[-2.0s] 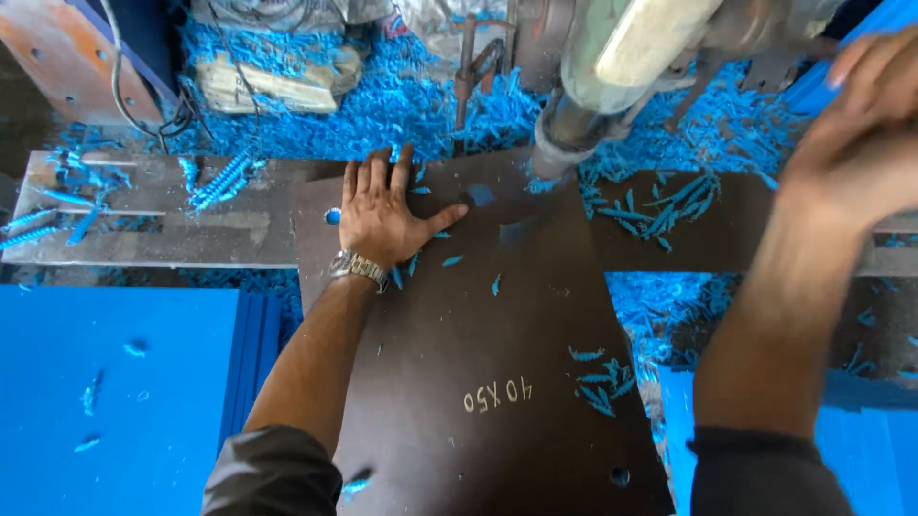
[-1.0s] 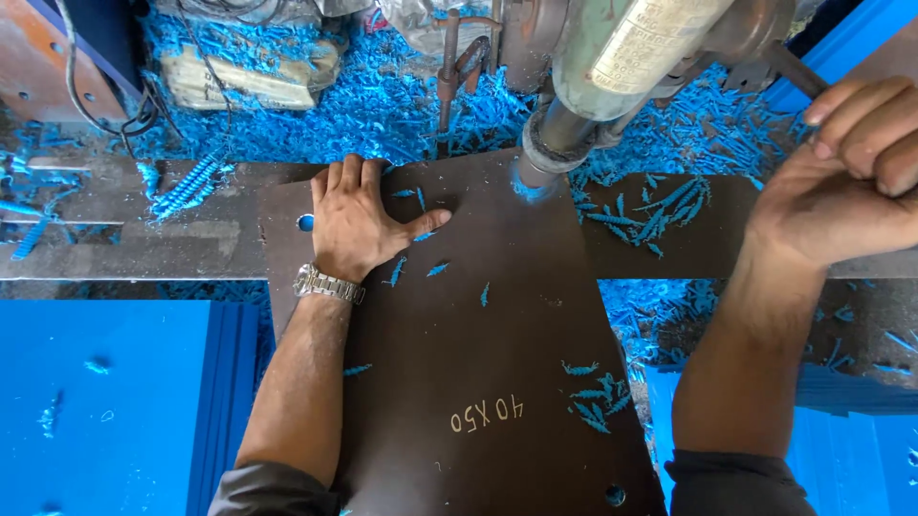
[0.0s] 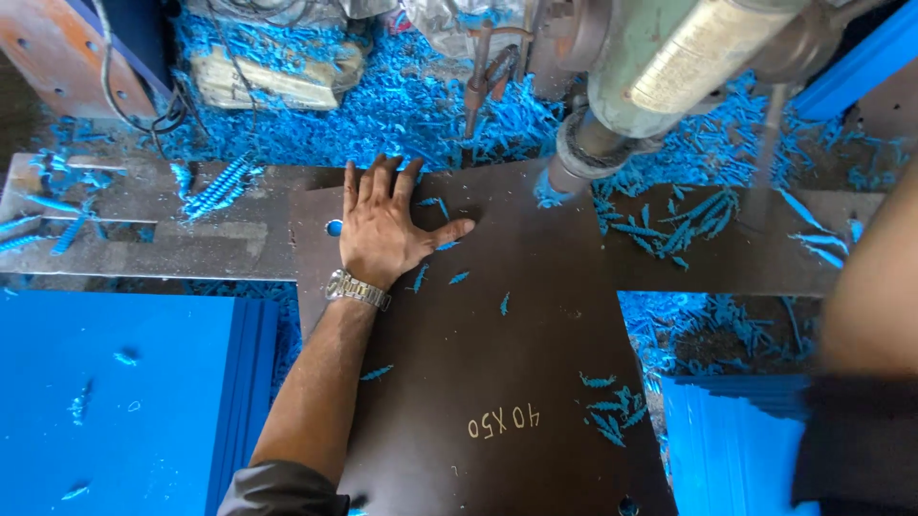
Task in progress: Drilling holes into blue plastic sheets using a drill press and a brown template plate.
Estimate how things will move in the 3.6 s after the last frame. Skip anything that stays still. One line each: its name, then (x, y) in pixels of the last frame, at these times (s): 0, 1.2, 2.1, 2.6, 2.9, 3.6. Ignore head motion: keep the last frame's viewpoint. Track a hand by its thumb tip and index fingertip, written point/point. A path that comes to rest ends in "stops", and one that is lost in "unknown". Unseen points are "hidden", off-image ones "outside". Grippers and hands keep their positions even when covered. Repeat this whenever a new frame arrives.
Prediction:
brown 40x50 template plate with blue sheets: (480, 365) (477, 415) (476, 384) (403, 366) (343, 384) (356, 381)
left hand: (471, 228)/(412, 156) (486, 284)/(433, 214) outside outside outside (176, 492)/(178, 468)

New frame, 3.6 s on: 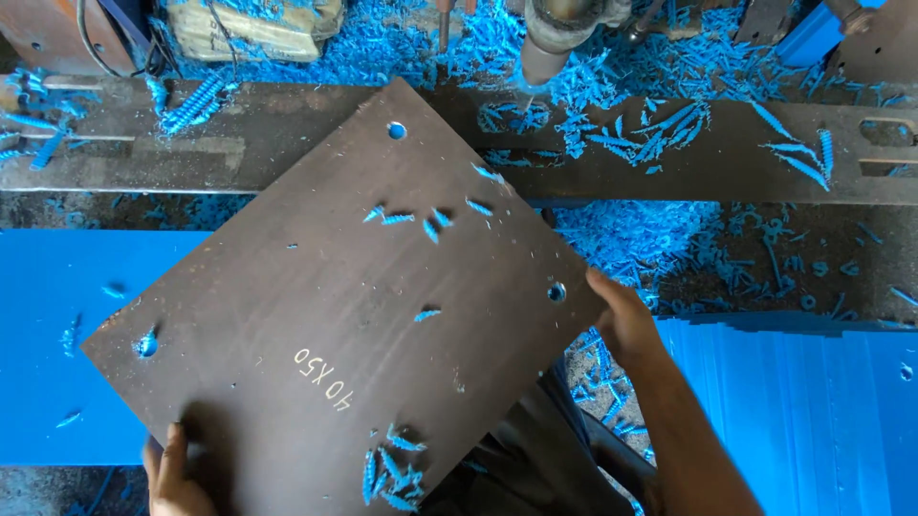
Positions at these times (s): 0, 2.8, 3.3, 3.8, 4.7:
brown 40x50 template plate with blue sheets: (349, 318) (444, 275) (445, 267) (439, 277) (434, 278)
drill press feed handle: (653, 14) hidden hidden hidden outside
left hand: (175, 431)/(174, 413) (316, 338)/(262, 295) (310, 330)/(259, 287) (302, 340)/(249, 296) (458, 144)/(404, 96)

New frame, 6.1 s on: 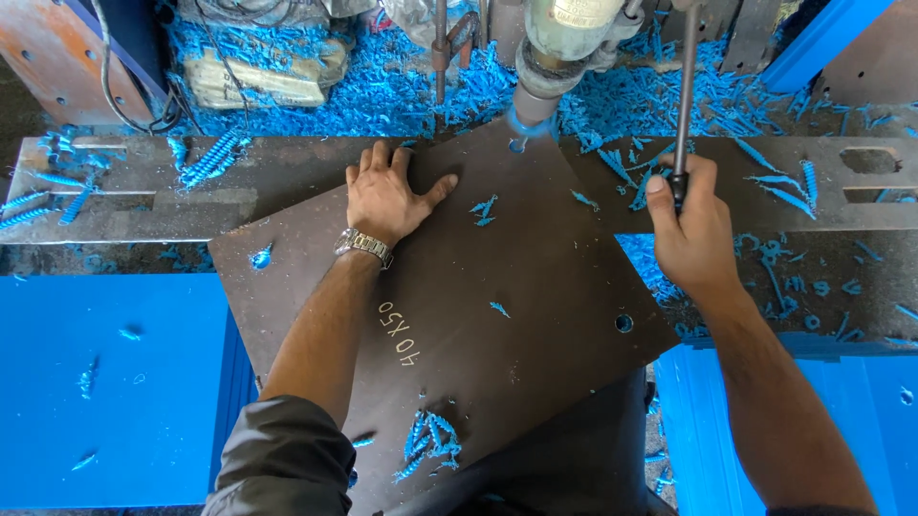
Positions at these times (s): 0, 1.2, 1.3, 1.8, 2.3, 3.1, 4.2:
drill press feed handle: (686, 93) (674, 82) (673, 81) (669, 65) (669, 58) (674, 41) outside
right hand: (656, 180)/(673, 161) (630, 168)/(645, 165) (628, 167)/(644, 165) (617, 146)/(635, 142) (615, 134)/(645, 126) (613, 109)/(652, 101) (621, 89)/(652, 56)

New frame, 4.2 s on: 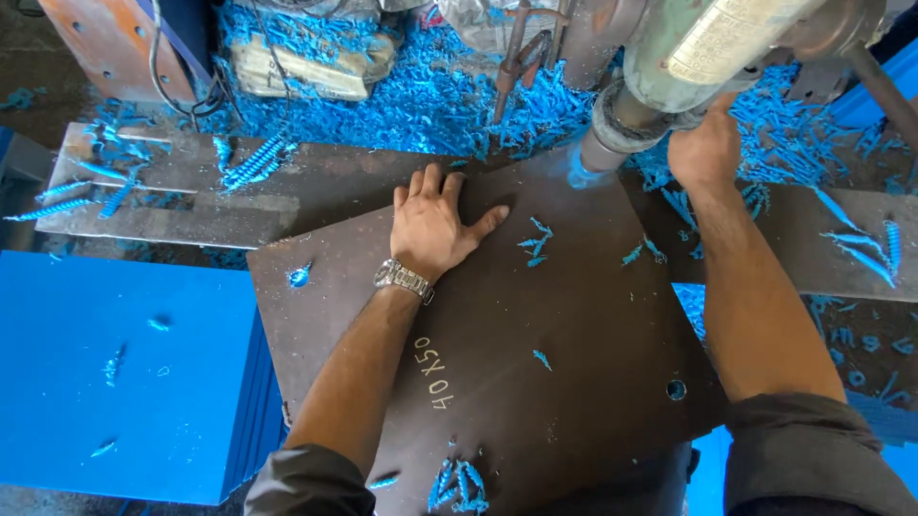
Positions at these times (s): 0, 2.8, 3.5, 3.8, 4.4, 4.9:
drill press feed handle: (818, 36) hidden hidden (783, 41) (799, 60) (834, 46)
left hand: (505, 215)/(458, 177) (512, 233)/(458, 174) (520, 234)/(460, 169) (522, 235)/(463, 169) (521, 243)/(459, 166) (526, 244)/(468, 168)

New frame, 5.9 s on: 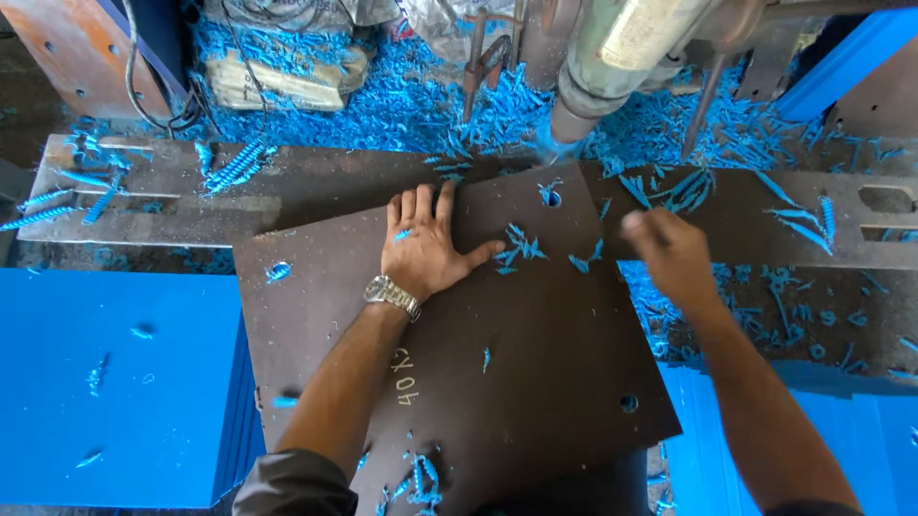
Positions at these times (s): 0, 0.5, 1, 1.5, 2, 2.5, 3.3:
brown 40x50 template plate with blue sheets: (452, 355) (471, 398) (468, 400) (467, 394) (466, 367) (461, 357) (385, 329)
left hand: (501, 248)/(443, 177) (536, 298)/(484, 217) (536, 300)/(486, 218) (541, 500)/(544, 432) outside/(548, 474) outside/(458, 486) (293, 430)/(241, 402)
right hand: (647, 210)/(635, 233) (584, 249)/(594, 241) (656, 239)/(663, 230) (582, 350)/(579, 311) (498, 344)/(491, 298) (636, 311)/(644, 292) (601, 352)/(636, 323)

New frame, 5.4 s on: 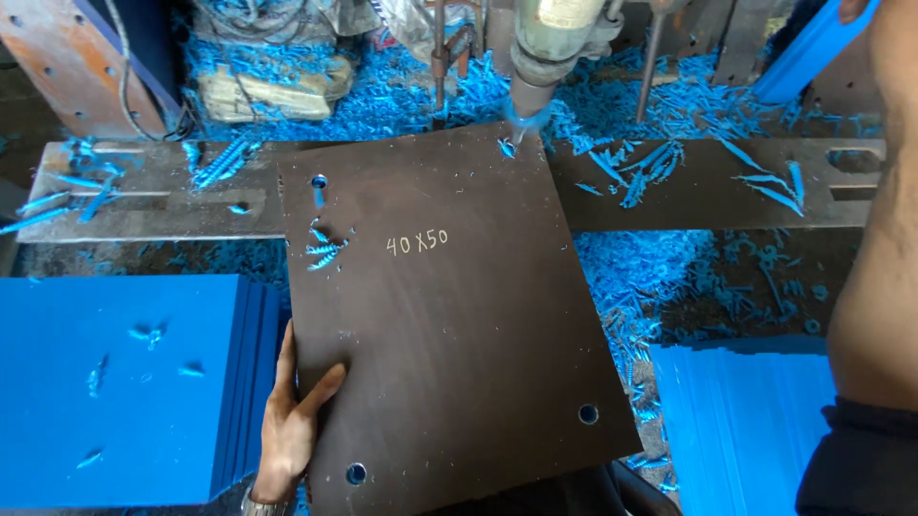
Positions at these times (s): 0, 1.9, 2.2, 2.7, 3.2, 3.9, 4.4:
drill press feed handle: hidden (656, 29) (715, 58) (692, 84) (682, 88) (666, 88) (660, 87)
left hand: (342, 371)/(292, 324) (389, 247)/(351, 210) (449, 176)/(405, 118) (458, 180)/(405, 124) stops

